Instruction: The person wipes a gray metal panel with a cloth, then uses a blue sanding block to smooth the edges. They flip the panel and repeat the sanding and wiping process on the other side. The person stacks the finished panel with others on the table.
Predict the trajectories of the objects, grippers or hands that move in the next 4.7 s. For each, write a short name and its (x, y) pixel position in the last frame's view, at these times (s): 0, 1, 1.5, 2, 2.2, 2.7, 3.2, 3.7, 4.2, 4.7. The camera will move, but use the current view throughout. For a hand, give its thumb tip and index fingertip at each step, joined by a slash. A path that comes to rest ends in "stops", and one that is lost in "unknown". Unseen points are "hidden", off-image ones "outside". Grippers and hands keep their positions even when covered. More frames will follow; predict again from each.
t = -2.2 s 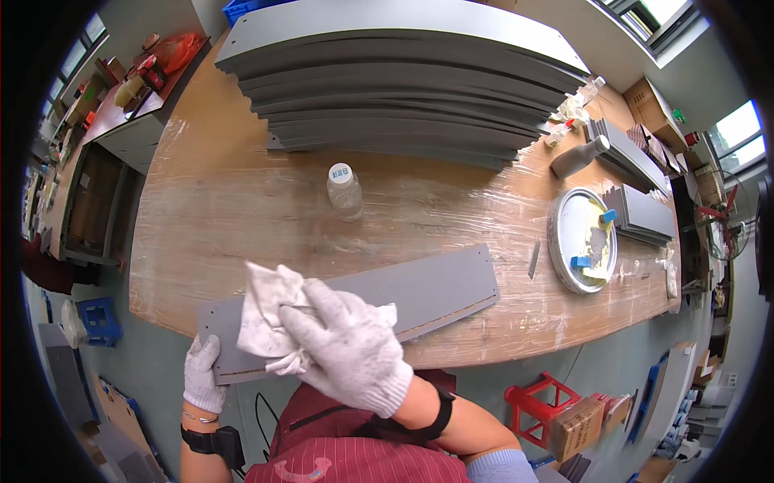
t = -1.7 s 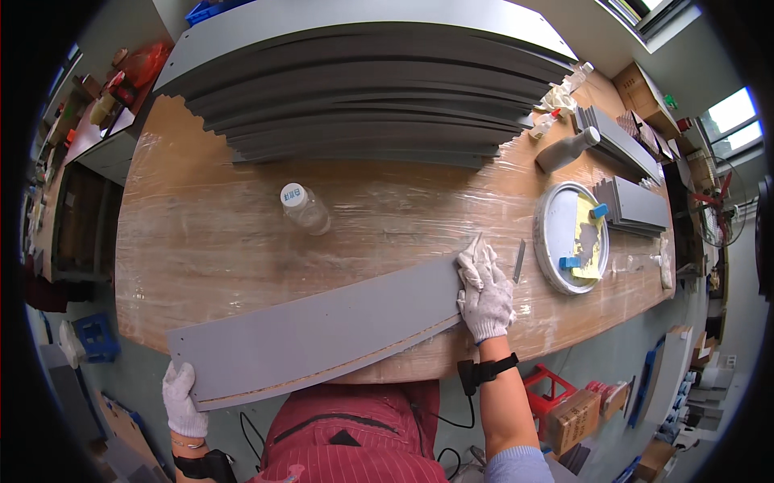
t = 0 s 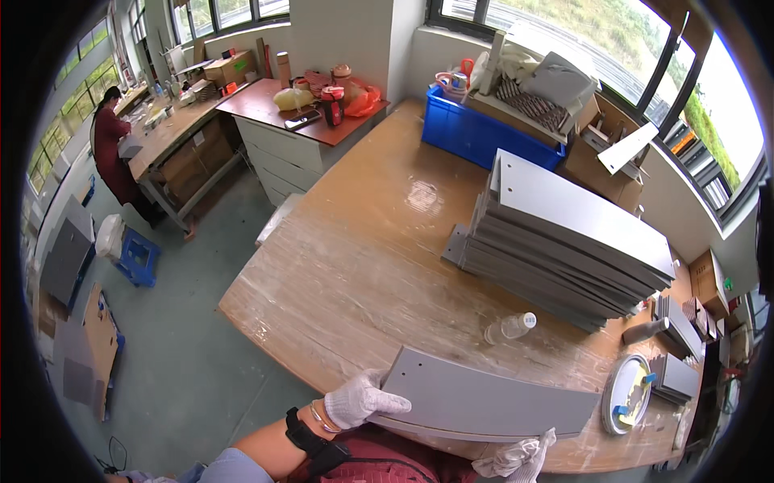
gray metal panel: (496, 405) (321, 232) (325, 232) (325, 225) stops
gray metal panel: (587, 220) (587, 220) (587, 220) (587, 220) (596, 228) (588, 245) (551, 384) (508, 411) (480, 406) (511, 400)
white cloth: (510, 456) (563, 410) (555, 412) (570, 407) (581, 426) (578, 422) (616, 449) (535, 405) (569, 424) (525, 369)
left hand: (408, 405)/(417, 383) (275, 296)/(275, 291) (283, 295)/(277, 290) (481, 222)/(494, 178) (486, 228)/(509, 202) (489, 229)/(492, 220) (444, 355)/(463, 331) (392, 381)/(406, 363) (400, 337)/(430, 341) (415, 339)/(459, 344)
right hand: (551, 431)/(541, 426) (559, 415)/(564, 399) (554, 409)/(560, 398) (561, 404)/(562, 404) (568, 424)/(570, 423) (566, 419)/(567, 413) (600, 450)/(606, 445) (501, 416)/(524, 390) (567, 421)/(570, 416) (502, 389)/(518, 364)

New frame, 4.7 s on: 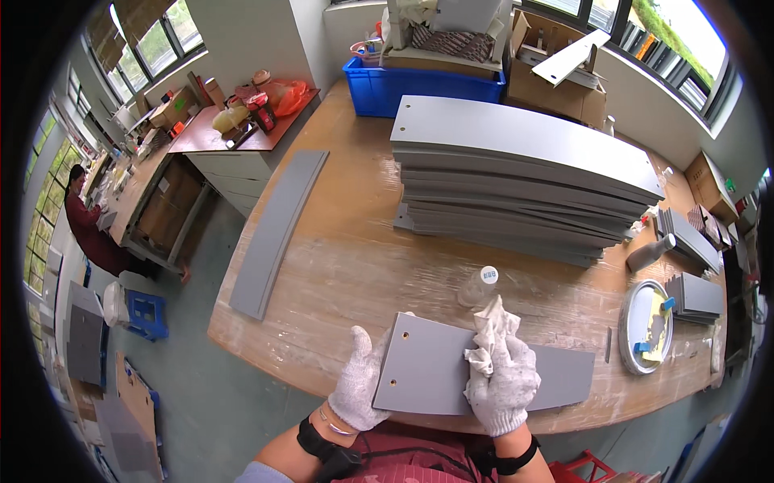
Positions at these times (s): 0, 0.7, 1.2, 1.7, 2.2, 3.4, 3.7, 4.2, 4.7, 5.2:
gray metal panel: (490, 372) (480, 381) (487, 379) (472, 375) (465, 365) (470, 371) (476, 373) (478, 370) (467, 369) (463, 367)
white cloth: (491, 338) (556, 408) (613, 394) stops
thin metal blade: (608, 344) (608, 344) (608, 344) (604, 341) (456, 349) (380, 375) (398, 327) (386, 330) (390, 351) (394, 373)
left hand: (356, 325)/(414, 320) (371, 356)/(389, 352) (351, 351)/(353, 347) (339, 348)/(352, 350) (382, 394)/(389, 348) (385, 411)/(394, 358) (383, 410)/(394, 359) (385, 409)/(395, 359) (370, 396)/(398, 355) (321, 361)/(391, 354)
right hand: (477, 361)/(489, 330) (559, 412)/(560, 409) (615, 355)/(617, 354) (599, 352)/(605, 345) (470, 362)/(467, 347) (398, 391)/(390, 374) (416, 347)/(408, 328) (412, 350)/(398, 329) (391, 392)/(372, 371) (413, 387)/(403, 369)

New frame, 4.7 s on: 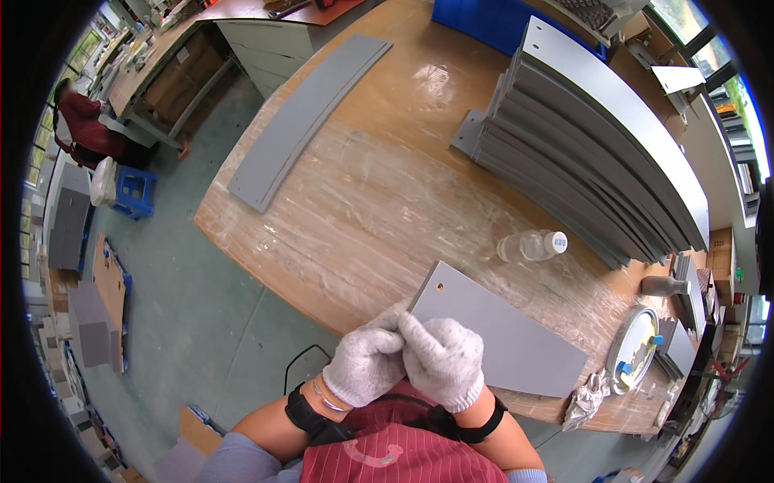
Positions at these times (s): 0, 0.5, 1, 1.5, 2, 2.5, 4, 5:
gray metal panel: (498, 336) (498, 335) (489, 349) (458, 339) (490, 347) (498, 336) (492, 328) (490, 317)
thin metal blade: (439, 302) (438, 331) (495, 319) (554, 340) (591, 352) (592, 360) hidden (523, 322)
left hand: (393, 348)/(429, 299) (335, 288)/(421, 297) (375, 304)/(384, 287) (359, 287)/(363, 278) (339, 254)/(346, 256) (328, 286)/(333, 235) (340, 235)/(392, 250) (345, 235)/(406, 253)
right hand: (412, 343)/(400, 316) (440, 344)/(441, 324) (485, 331)/(493, 316) (510, 336)/(517, 326) (581, 356)/(579, 358) (581, 364)/(576, 367) (414, 356)/(408, 337) (515, 334)/(522, 323)

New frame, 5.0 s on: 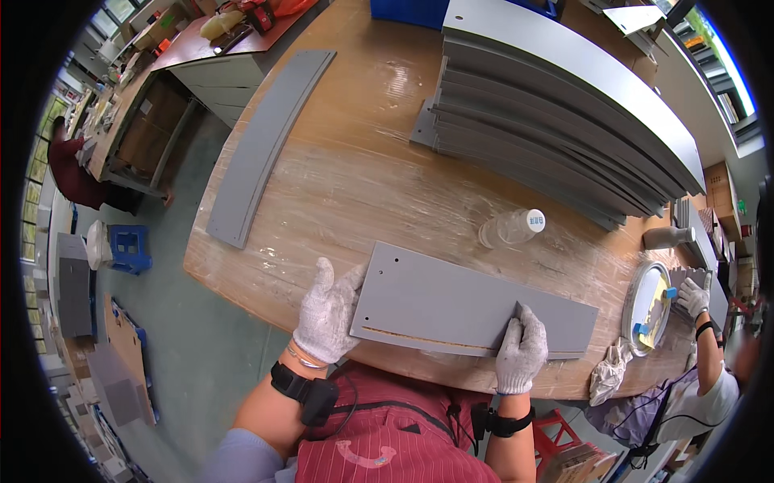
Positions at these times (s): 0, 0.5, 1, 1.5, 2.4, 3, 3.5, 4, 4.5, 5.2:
gray metal panel: (480, 312) (471, 310) (477, 316) (474, 317) (481, 318) (474, 319) (482, 322) (477, 322) (481, 320) (494, 326)
thin metal blade: (518, 309) (434, 267) (384, 267) (383, 273) (389, 262) (388, 263) (388, 264) (388, 278) (389, 291) (433, 255)
left hand: (316, 256)/(384, 260) (319, 258)/(397, 263) (320, 264)/(399, 265) (319, 268)/(400, 270) (321, 272)/(399, 273) (319, 276)/(399, 280) (318, 274)/(400, 275) (323, 280)/(398, 280) (314, 279)/(397, 276) (392, 327)/(396, 278)
right hand: (515, 322)/(520, 309) (442, 288)/(442, 269) (400, 286)/(393, 262) (402, 296)/(391, 277) (405, 285)/(398, 265) (384, 326)/(371, 307) (401, 294)/(392, 271) (386, 336)/(369, 316) (407, 315)/(398, 290) (426, 273)/(424, 257)

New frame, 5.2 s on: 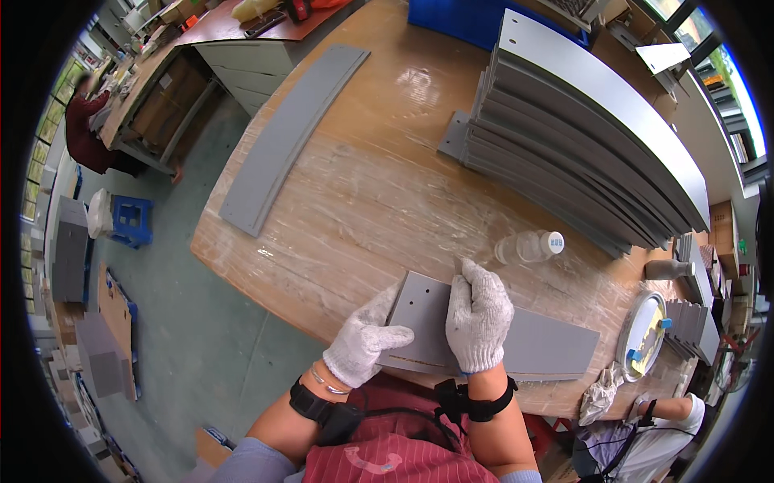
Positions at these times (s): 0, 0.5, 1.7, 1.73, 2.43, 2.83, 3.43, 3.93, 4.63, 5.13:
gray metal panel: (508, 338) (501, 339) (438, 324) (437, 324) (452, 332) (472, 334) (476, 336) (467, 337) stops
white cloth: (601, 392) (601, 392) (600, 360) (590, 347) (601, 407) (479, 309) (596, 362) (596, 351) stops
thin metal blade: (460, 266) (492, 292) (617, 285) stops
left hand: (412, 332)/(417, 284) (380, 322)/(386, 276) (334, 252)/(323, 249) (333, 252)/(321, 249) (335, 253)/(327, 252) (344, 255)/(340, 256) (366, 258)/(350, 258) stops
right hand: (450, 282)/(450, 267) (482, 308)/(489, 294) (579, 362)/(590, 350) (569, 351)/(581, 336) (615, 394)/(612, 385) (432, 305)/(449, 280) (599, 356)/(606, 345) (587, 355)/(588, 343) (585, 354)/(588, 344) (590, 347)/(591, 338)

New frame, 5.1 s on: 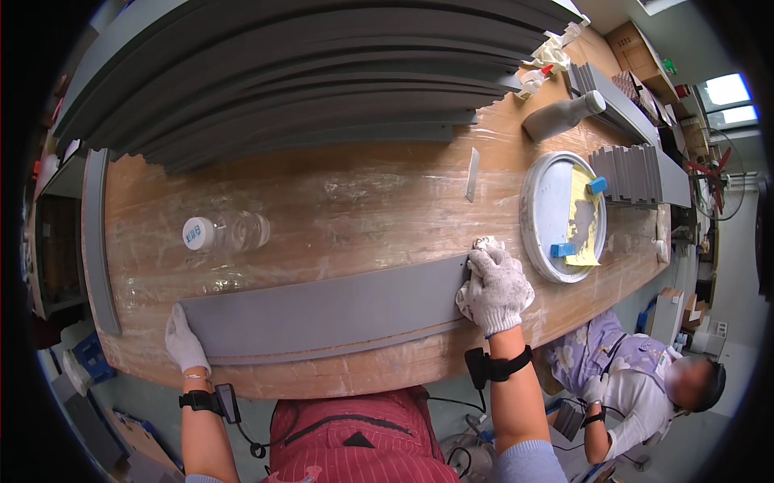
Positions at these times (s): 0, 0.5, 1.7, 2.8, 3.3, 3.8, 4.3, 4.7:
gray metal panel: (331, 314) (322, 315) (326, 312) (315, 332) (320, 330) (319, 322) (328, 312) (328, 308)
white cloth: (480, 273) (428, 277) (529, 316) (533, 310) (533, 310) (533, 310) (533, 310) hidden
blue sanding block: (562, 250) (562, 250) (562, 250) (579, 228) (591, 236) (567, 248) (592, 256) (517, 275)
left hand: (176, 306)/(177, 308) (168, 317)/(198, 311) (173, 316)/(179, 306) (163, 317)/(177, 315) (164, 314)/(182, 312) (166, 312)/(182, 309) (172, 307)/(184, 303) (171, 311)/(199, 307)
right hand: (476, 271)/(471, 260) (410, 289)/(431, 257) (524, 306)/(532, 290) (575, 229)/(586, 223) (583, 240)/(594, 236) (563, 250)/(576, 243) (598, 261)/(593, 253) (545, 285)/(530, 254)

